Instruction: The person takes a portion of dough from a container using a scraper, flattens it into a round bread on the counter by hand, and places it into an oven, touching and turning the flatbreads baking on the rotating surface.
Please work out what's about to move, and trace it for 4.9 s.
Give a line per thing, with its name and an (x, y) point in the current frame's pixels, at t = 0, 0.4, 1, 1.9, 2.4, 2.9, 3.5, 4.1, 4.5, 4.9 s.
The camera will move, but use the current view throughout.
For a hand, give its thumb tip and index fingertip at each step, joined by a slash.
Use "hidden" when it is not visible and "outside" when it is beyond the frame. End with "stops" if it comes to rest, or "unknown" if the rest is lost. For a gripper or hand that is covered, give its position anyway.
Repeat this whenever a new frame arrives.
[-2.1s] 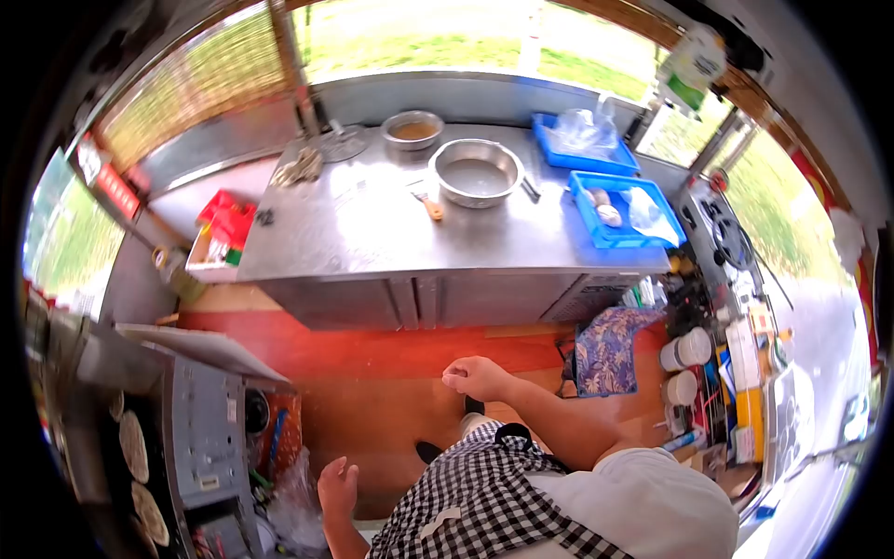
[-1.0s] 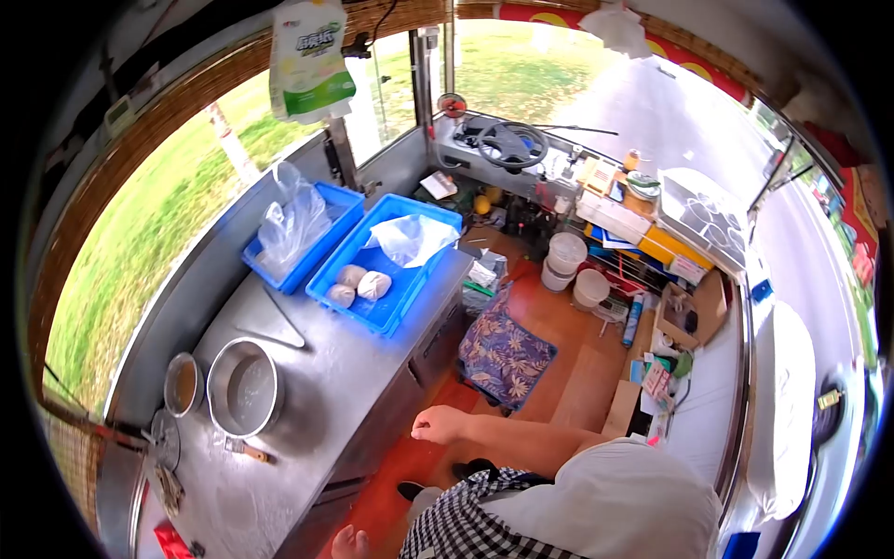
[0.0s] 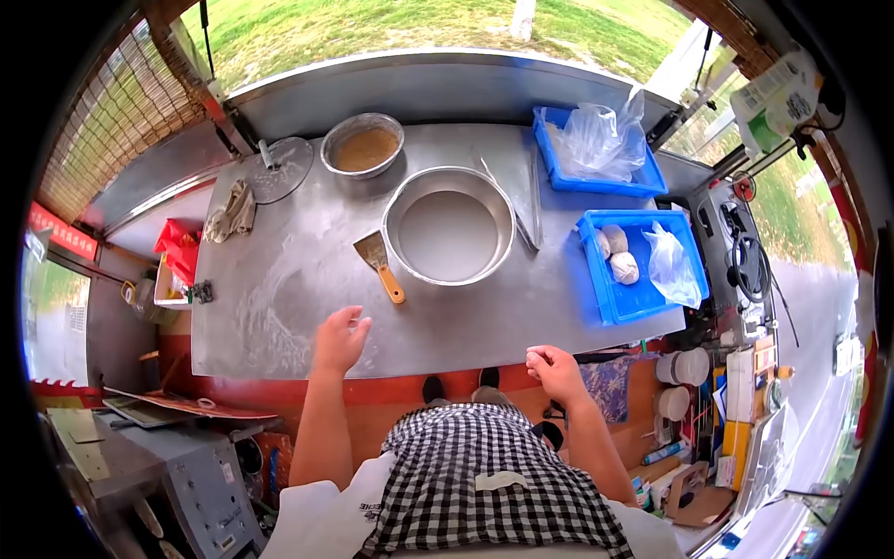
metal scraper with wooden handle: (381, 267) (381, 266) (384, 286) (448, 250) (449, 220) (578, 243) (660, 249) (658, 238) (649, 236) (647, 235)
left hand: (367, 322)/(359, 310) (403, 290)/(381, 279) (391, 313)/(386, 304) (439, 255)/(435, 245) (422, 212)/(428, 225) (578, 268)/(572, 259) (645, 285)/(637, 271) (636, 281)/(636, 262) stops
right hand: (530, 355)/(528, 353) (538, 325)/(534, 325) (552, 298)/(547, 299) (575, 318)/(571, 317) (568, 326)/(564, 325) (601, 291)/(590, 288) (679, 261)/(673, 258) (674, 237)/(673, 231) (664, 232)/(662, 226) (662, 231)/(660, 226)

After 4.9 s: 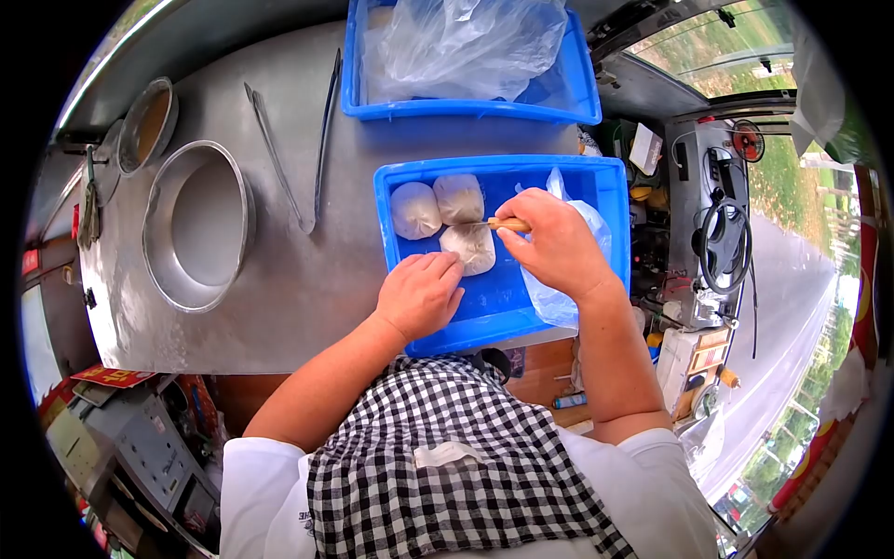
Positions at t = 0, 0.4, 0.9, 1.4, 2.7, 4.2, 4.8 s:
metal scraper with wooden handle: (490, 222) (484, 221) (474, 220) (479, 220) (511, 247) (432, 250) (206, 254)
white dough portion: (469, 247) (469, 247) (469, 247) (469, 250) (461, 249) (404, 216) (219, 237)
left hand: (459, 291)/(460, 265) (458, 291)/(459, 267) (457, 290)/(458, 269) (456, 290)/(456, 270) (459, 290)/(459, 250) (412, 228)/(380, 185) (173, 228)/(187, 206)
right hand: (507, 233)/(509, 220) (497, 228)/(497, 219) (481, 224)/(482, 215) (494, 221)/(490, 211) (525, 236)/(527, 238) (446, 262)/(457, 251) (214, 259)/(228, 242)

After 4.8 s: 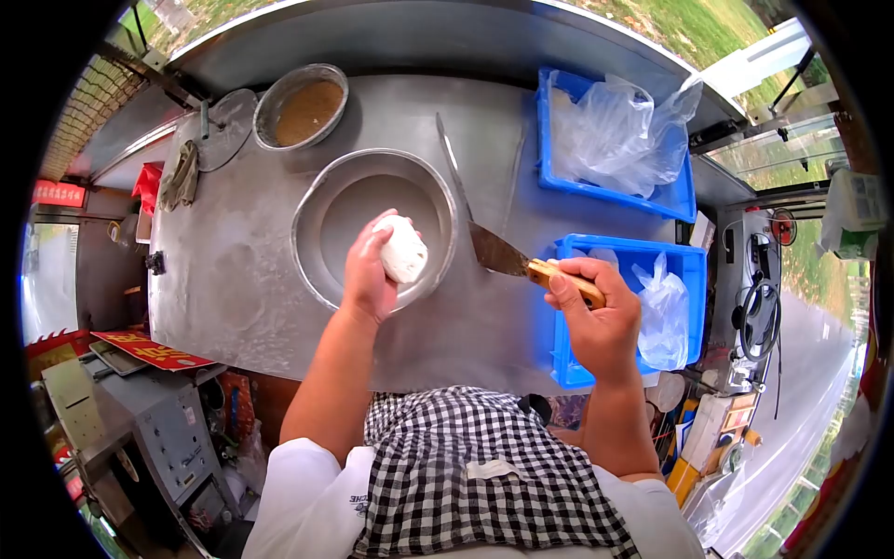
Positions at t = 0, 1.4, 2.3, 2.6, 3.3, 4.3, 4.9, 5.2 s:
metal scraper with wooden handle: (529, 268) (481, 281) (323, 259) (268, 271) (269, 278) (265, 255) stops
white dough portion: (401, 250) (378, 280) (211, 284) (207, 292) (210, 293) (197, 293) stops
left hand: (387, 225)/(397, 210) (391, 288)/(385, 258) (211, 272)/(218, 262) (213, 274)/(202, 263) (233, 282)/(216, 255) (206, 296)/(193, 272) (193, 301)/(185, 283) (193, 303)/(187, 286)
right hand: (556, 276)/(560, 266) (499, 288)/(503, 281) (301, 264)/(315, 257) (240, 275)/(251, 267) (249, 278)/(260, 273) (231, 302)/(224, 272) (203, 312)/(198, 281) (206, 331)/(196, 301)

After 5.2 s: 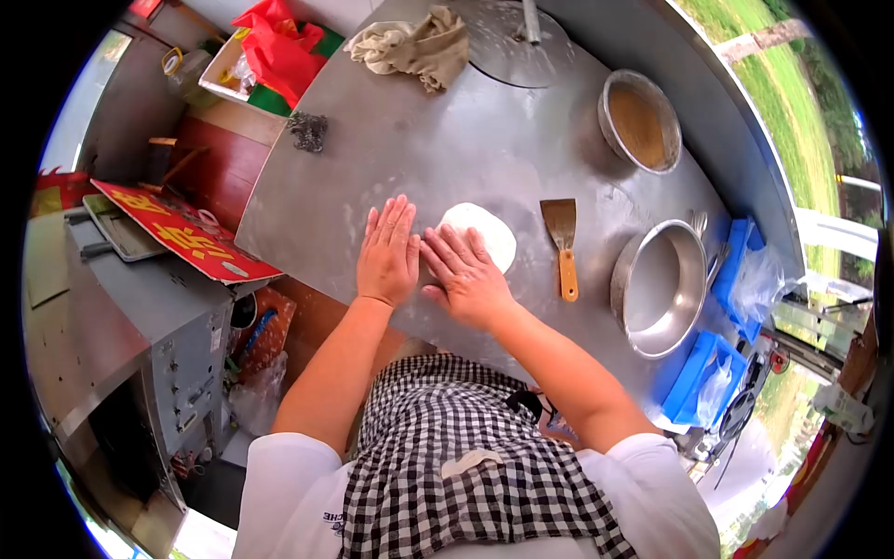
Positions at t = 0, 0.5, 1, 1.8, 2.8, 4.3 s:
left hand: (414, 241)/(411, 210) (445, 244)/(447, 211) (507, 263)/(510, 219) (474, 280)/(455, 229) (490, 277)/(478, 223) (450, 271)/(435, 224)
right hand: (426, 292)/(424, 241) (482, 299)/(485, 258) (559, 292)/(556, 276) (523, 241)/(505, 239) (537, 219)/(517, 218) (502, 240)/(474, 244)

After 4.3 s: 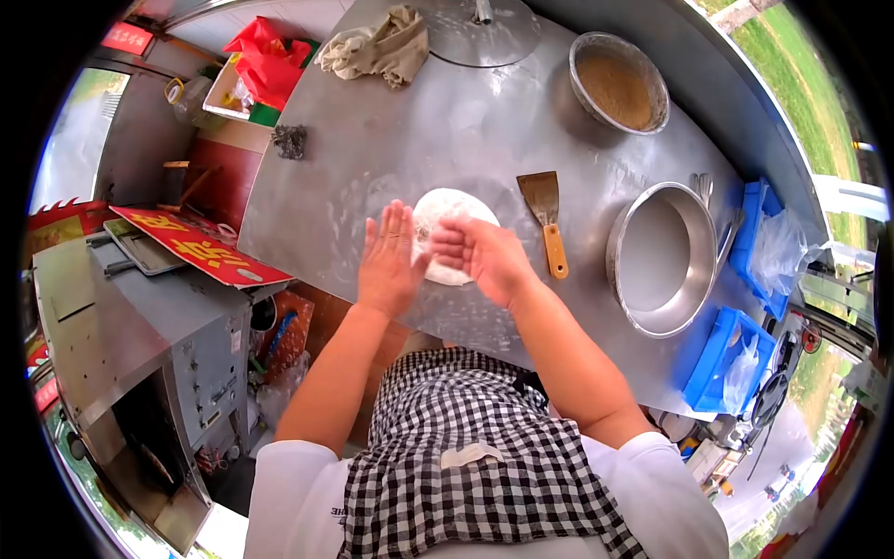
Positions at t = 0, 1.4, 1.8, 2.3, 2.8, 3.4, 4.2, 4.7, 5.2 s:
left hand: (425, 255)/(405, 211) (393, 215)/(380, 180) (393, 215)/(379, 181) (390, 214)/(376, 183) (390, 219)/(375, 188) (439, 243)/(441, 208) (489, 270)/(503, 226) (489, 298)/(492, 259) (477, 292)/(473, 246)
right hand: (464, 218)/(441, 225) (627, 59)/(610, 60) (454, 206)/(442, 218) (468, 177)/(447, 187) (445, 226)/(422, 237) (494, 240)/(483, 253) (541, 291)/(522, 285) (507, 245)/(491, 252) (493, 228)/(479, 239)

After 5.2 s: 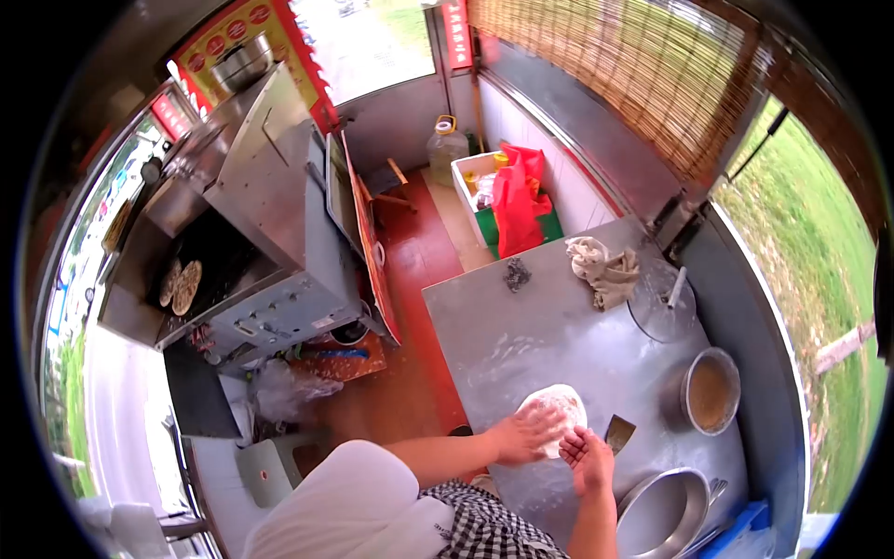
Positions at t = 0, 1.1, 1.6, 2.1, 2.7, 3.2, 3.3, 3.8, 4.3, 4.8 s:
left hand: (541, 460)/(564, 433) (572, 438)/(591, 410) (568, 452)/(591, 428) (556, 469)/(575, 445) (548, 441)/(560, 406) (537, 455)/(555, 423) (531, 464)/(550, 434) (525, 465)/(541, 432) (529, 440)/(540, 405) (542, 431)/(552, 399)
right hand: (590, 430)/(576, 431) (598, 442)/(585, 438) (602, 434)/(589, 432) (604, 432)/(590, 430) (596, 427)/(584, 426) (566, 431)/(582, 412) (556, 438)/(575, 416) (542, 454)/(568, 428) (538, 455)/(563, 429) (548, 449)/(572, 426)

